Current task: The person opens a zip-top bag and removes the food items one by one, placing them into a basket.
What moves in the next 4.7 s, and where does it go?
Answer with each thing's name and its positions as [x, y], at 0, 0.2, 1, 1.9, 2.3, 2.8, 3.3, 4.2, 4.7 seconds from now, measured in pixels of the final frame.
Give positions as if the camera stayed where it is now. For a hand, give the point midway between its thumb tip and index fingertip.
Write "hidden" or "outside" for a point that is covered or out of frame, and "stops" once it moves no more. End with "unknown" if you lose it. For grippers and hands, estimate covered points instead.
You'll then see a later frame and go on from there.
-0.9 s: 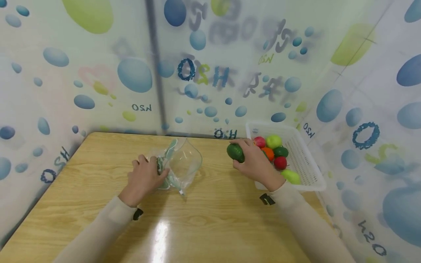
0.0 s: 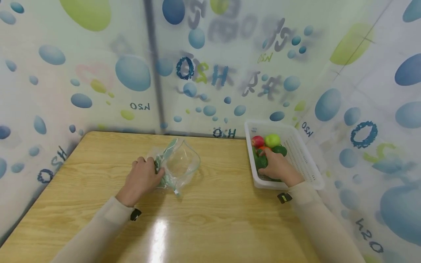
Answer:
dark green avocado: [262, 164] [262, 165] [263, 171] stops
orange-red tomato: hidden hidden hidden [169, 171] [169, 171] [172, 170] [173, 171] [178, 166] [185, 164]
left hand: [153, 170] [153, 169] [154, 167] [157, 167] [157, 167] [158, 166] [157, 167] [155, 165] [152, 161]
right hand: [257, 164] [257, 165] [257, 164] [187, 163] [170, 163] [170, 168] [166, 169] [174, 166] [178, 166]

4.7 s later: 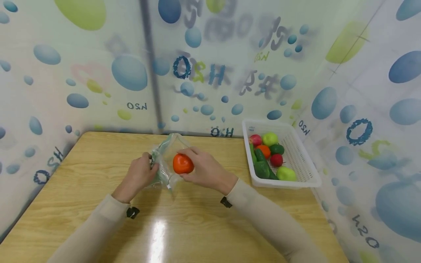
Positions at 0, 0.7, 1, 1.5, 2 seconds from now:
orange-red tomato: [183, 164] [236, 152] [263, 148] [282, 156] [287, 157]
right hand: [176, 165] [229, 151] [256, 148] [278, 156] [282, 159]

